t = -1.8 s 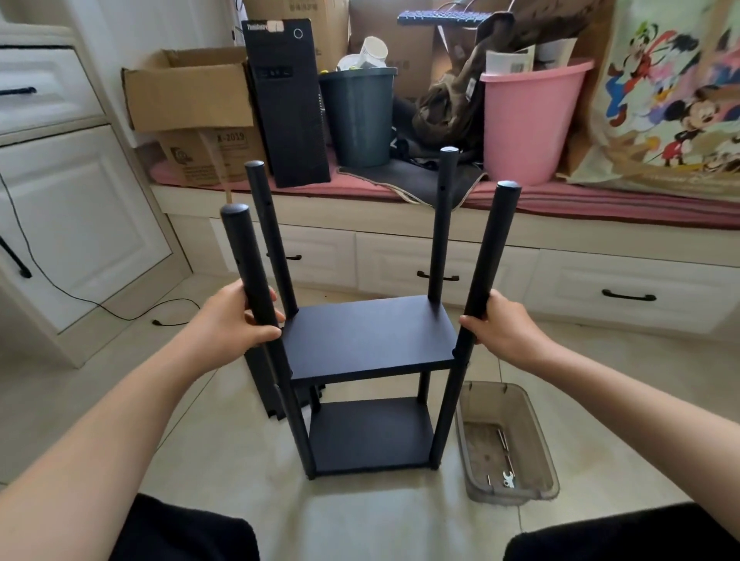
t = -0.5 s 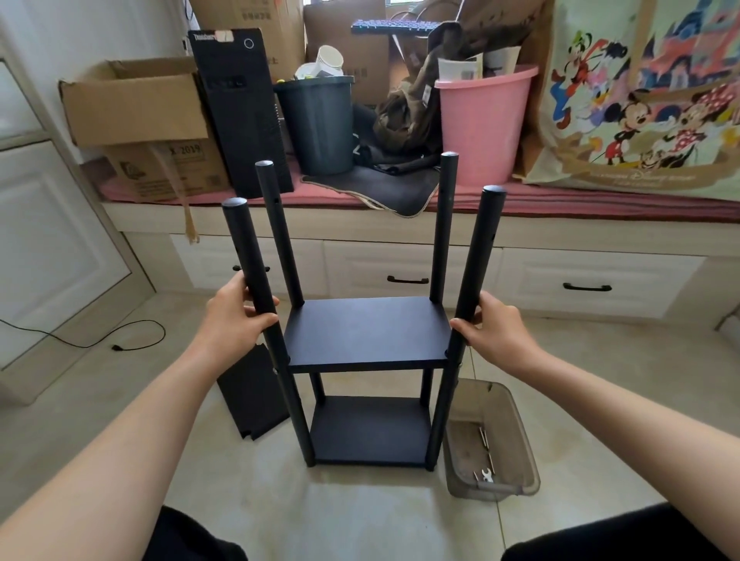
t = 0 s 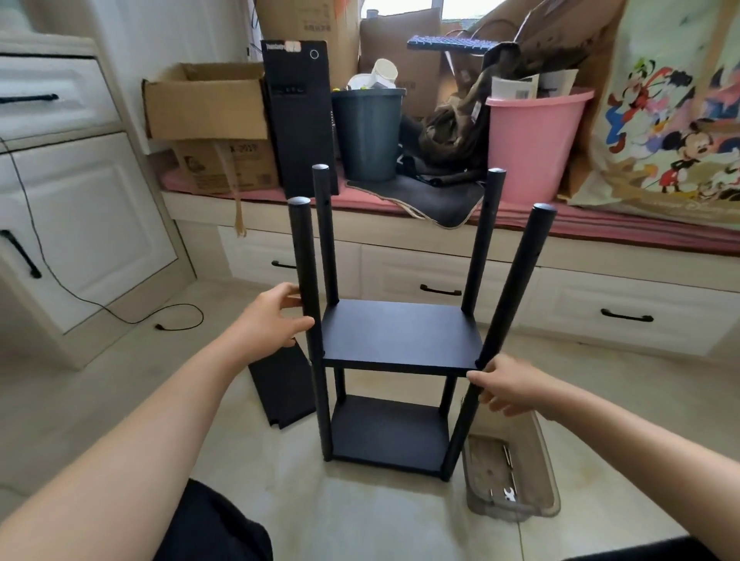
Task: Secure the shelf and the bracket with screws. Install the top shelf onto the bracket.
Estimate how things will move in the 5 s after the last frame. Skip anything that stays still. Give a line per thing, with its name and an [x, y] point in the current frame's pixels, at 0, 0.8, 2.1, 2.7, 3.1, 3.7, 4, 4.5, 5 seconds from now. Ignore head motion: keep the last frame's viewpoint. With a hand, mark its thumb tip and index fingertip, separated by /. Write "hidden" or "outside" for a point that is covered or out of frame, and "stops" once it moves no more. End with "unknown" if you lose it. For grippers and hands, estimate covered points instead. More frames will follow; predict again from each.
black shelf rack frame: [400, 338] [418, 342] stops
black notched shelf panel: [284, 382] [284, 382] [272, 386] [242, 387] [177, 351] [243, 348] [311, 295] [398, 161] [412, 158]
left hand: [314, 317]/[313, 289] [219, 414]/[222, 411] [254, 419]/[243, 414] [220, 410]/[214, 412] [147, 372]/[154, 369] [51, 299]/[109, 322] [149, 264]/[167, 273] [238, 132]/[238, 156] [298, 124]/[298, 139]
right hand: [469, 371]/[478, 384] [292, 422]/[304, 432] [289, 423]/[306, 422] [256, 423]/[271, 418] [234, 375]/[239, 360] [376, 369]/[358, 347] [459, 290]/[448, 293] [531, 127]/[530, 142] [511, 146]/[510, 156]

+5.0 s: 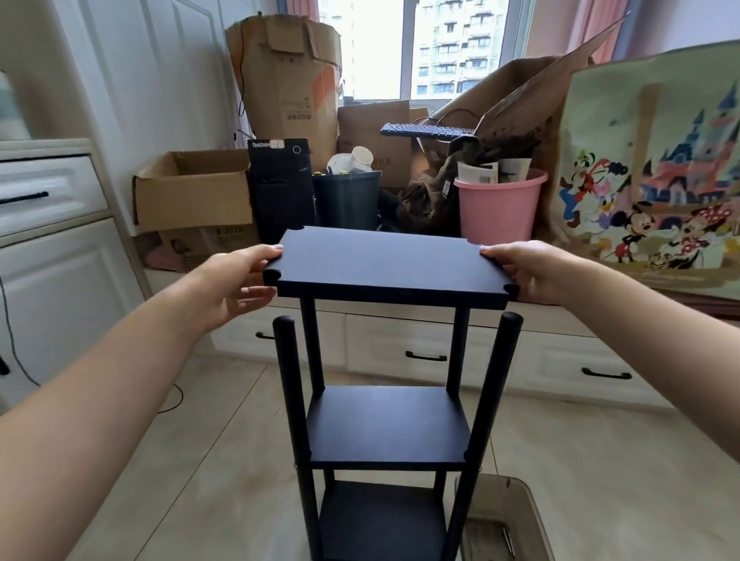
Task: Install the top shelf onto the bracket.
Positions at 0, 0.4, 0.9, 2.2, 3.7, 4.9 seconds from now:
black notched shelf panel: [388, 264] [394, 275] [396, 284] [396, 288] [395, 294] [393, 300]
left hand: [282, 248]/[282, 259] [292, 263]/[290, 272] [296, 271]/[296, 280] [305, 279]/[304, 293] [307, 280]/[312, 292] [304, 279]/[304, 289]
right hand: [476, 256]/[477, 262] [477, 268]/[478, 273] [474, 277]/[473, 284] [474, 272]/[472, 283] [474, 275]/[473, 281] [470, 276]/[465, 284]

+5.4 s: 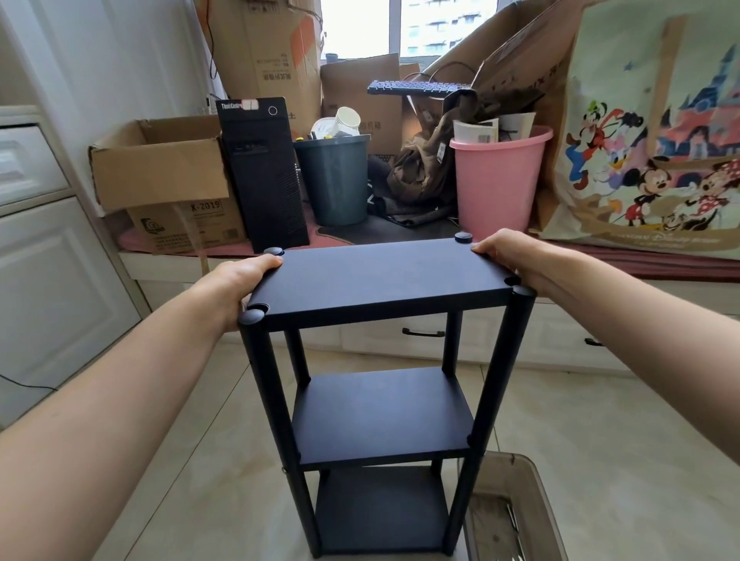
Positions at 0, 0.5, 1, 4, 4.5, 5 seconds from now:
black shelf rack frame: [382, 416] [382, 416] [382, 416] [361, 441] [355, 542] [352, 554]
black notched shelf panel: [384, 278] [381, 283] [379, 354] [362, 314] [359, 320] [360, 340]
left hand: [281, 254]/[287, 261] [283, 257]/[280, 273] [289, 335]/[301, 359] [235, 256]/[270, 303] [220, 293]/[259, 345] [229, 373]/[308, 380]
right hand: [472, 249]/[471, 256] [470, 251]/[463, 262] [457, 317]/[461, 338] [501, 266]/[484, 300] [417, 334]/[383, 370] [412, 355]/[393, 363]

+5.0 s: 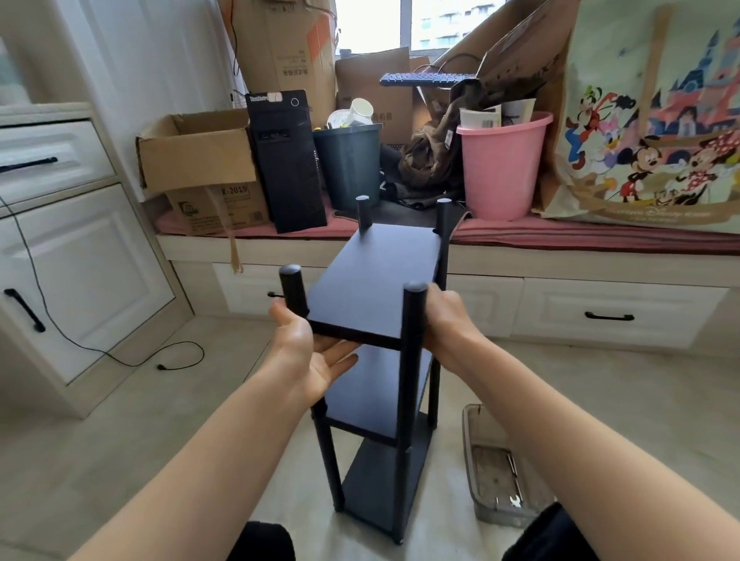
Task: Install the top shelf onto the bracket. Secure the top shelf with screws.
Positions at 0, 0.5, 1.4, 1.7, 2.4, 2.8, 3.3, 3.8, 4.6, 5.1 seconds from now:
black shelf rack frame: [372, 390] [372, 388] [377, 392] [379, 392] [377, 373] [370, 376] [369, 372] [381, 372] stops
black notched shelf panel: [376, 279] [382, 278] [381, 277] [382, 278] [362, 266] [351, 268] [366, 272] [369, 273] [375, 276] [380, 284]
left hand: [276, 298]/[334, 313] [300, 273]/[334, 314] [337, 291]/[337, 306] [338, 294]/[346, 296] [339, 288]/[350, 297] [380, 288]/[391, 300] [438, 299]/[459, 306] [457, 296]/[466, 301] [461, 306]/[465, 302] [461, 311]/[464, 313]
right hand: [417, 292]/[403, 300] [429, 288]/[420, 295] [408, 291]/[405, 296] [409, 292]/[402, 295] [473, 281]/[463, 282] [399, 336]/[415, 293] [447, 337]/[461, 288] [475, 347]/[489, 311] [480, 478]/[498, 477] [477, 527]/[481, 523]

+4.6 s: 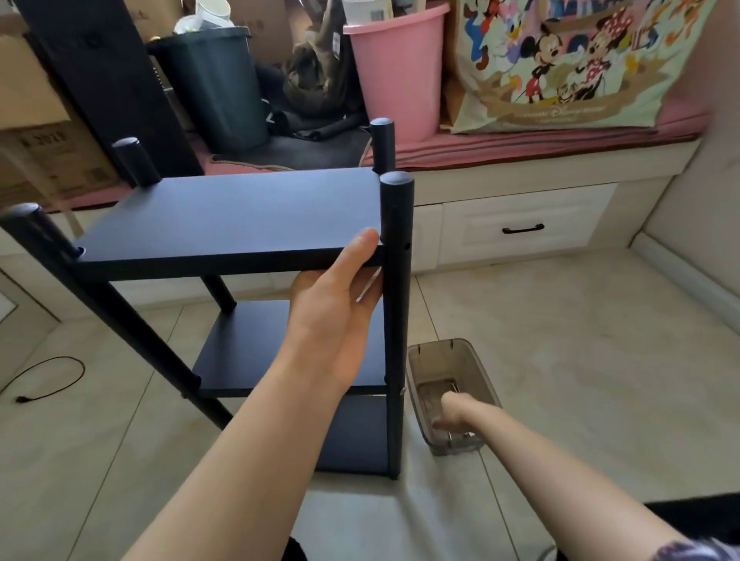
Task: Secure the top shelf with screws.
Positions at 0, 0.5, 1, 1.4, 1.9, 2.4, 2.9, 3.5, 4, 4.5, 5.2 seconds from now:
black shelf rack frame: [283, 347] [286, 347] [290, 339] [310, 331] [316, 327] [293, 343] [282, 354] [274, 353] [276, 355] [278, 353] [284, 357]
black notched shelf panel: [237, 217] [244, 229] [254, 226] [270, 225] [275, 224] [248, 222] [236, 216] stops
translucent gray plastic bin: [452, 393] [454, 413] [457, 447] stops
silver screw: hidden hidden hidden hidden hidden hidden [435, 222] hidden hidden [422, 227] [427, 251]
left hand: [374, 241]/[379, 235] [375, 247]/[380, 250] [373, 246]/[374, 247] [373, 248]/[385, 250] [373, 247]/[387, 252] [375, 245]/[387, 244] [377, 239]/[392, 238] [373, 231]/[384, 229] [370, 233]/[379, 224] [372, 234]/[384, 232] [371, 232]/[376, 234]
right hand: [430, 422]/[447, 414] [434, 470]/[438, 463] [455, 441]/[458, 443] [461, 442]/[456, 435] [452, 436]/[444, 432] [441, 397]/[437, 396] [433, 210]/[427, 223] [381, 181]/[376, 214] [378, 182]/[380, 214] [437, 221]/[414, 231] [444, 251]/[440, 258]

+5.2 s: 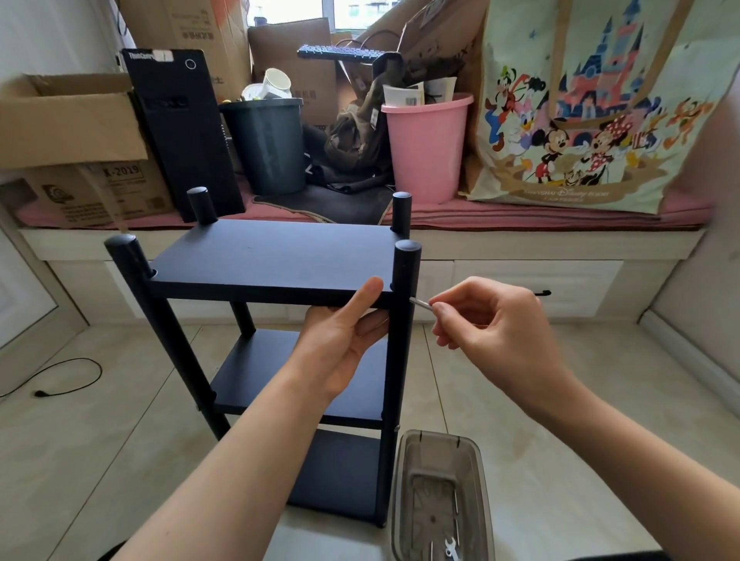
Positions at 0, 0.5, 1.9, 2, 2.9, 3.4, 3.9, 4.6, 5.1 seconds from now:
black shelf rack frame: [295, 376] [292, 378] [291, 378] [291, 379] [292, 380] [293, 381] [291, 380] [292, 383] [282, 389]
silver screw: [422, 303] [419, 304] [409, 306] [407, 306] [416, 304] [416, 302] [415, 302] [412, 307] [389, 318]
left hand: [379, 283]/[385, 284] [379, 284]/[383, 281] [382, 286]/[385, 281] [381, 286]/[383, 280] [380, 283]/[384, 279] [379, 281]/[382, 280] [381, 285]/[387, 281] [376, 285]/[389, 283] [350, 289]/[369, 288]
right hand: [435, 305]/[432, 310] [423, 315]/[427, 313] [409, 307]/[420, 305] [406, 306]/[420, 307] [426, 307]/[422, 306] [422, 300]/[419, 302] [414, 304]/[422, 301] [408, 309]/[391, 272] [390, 274]/[381, 248]

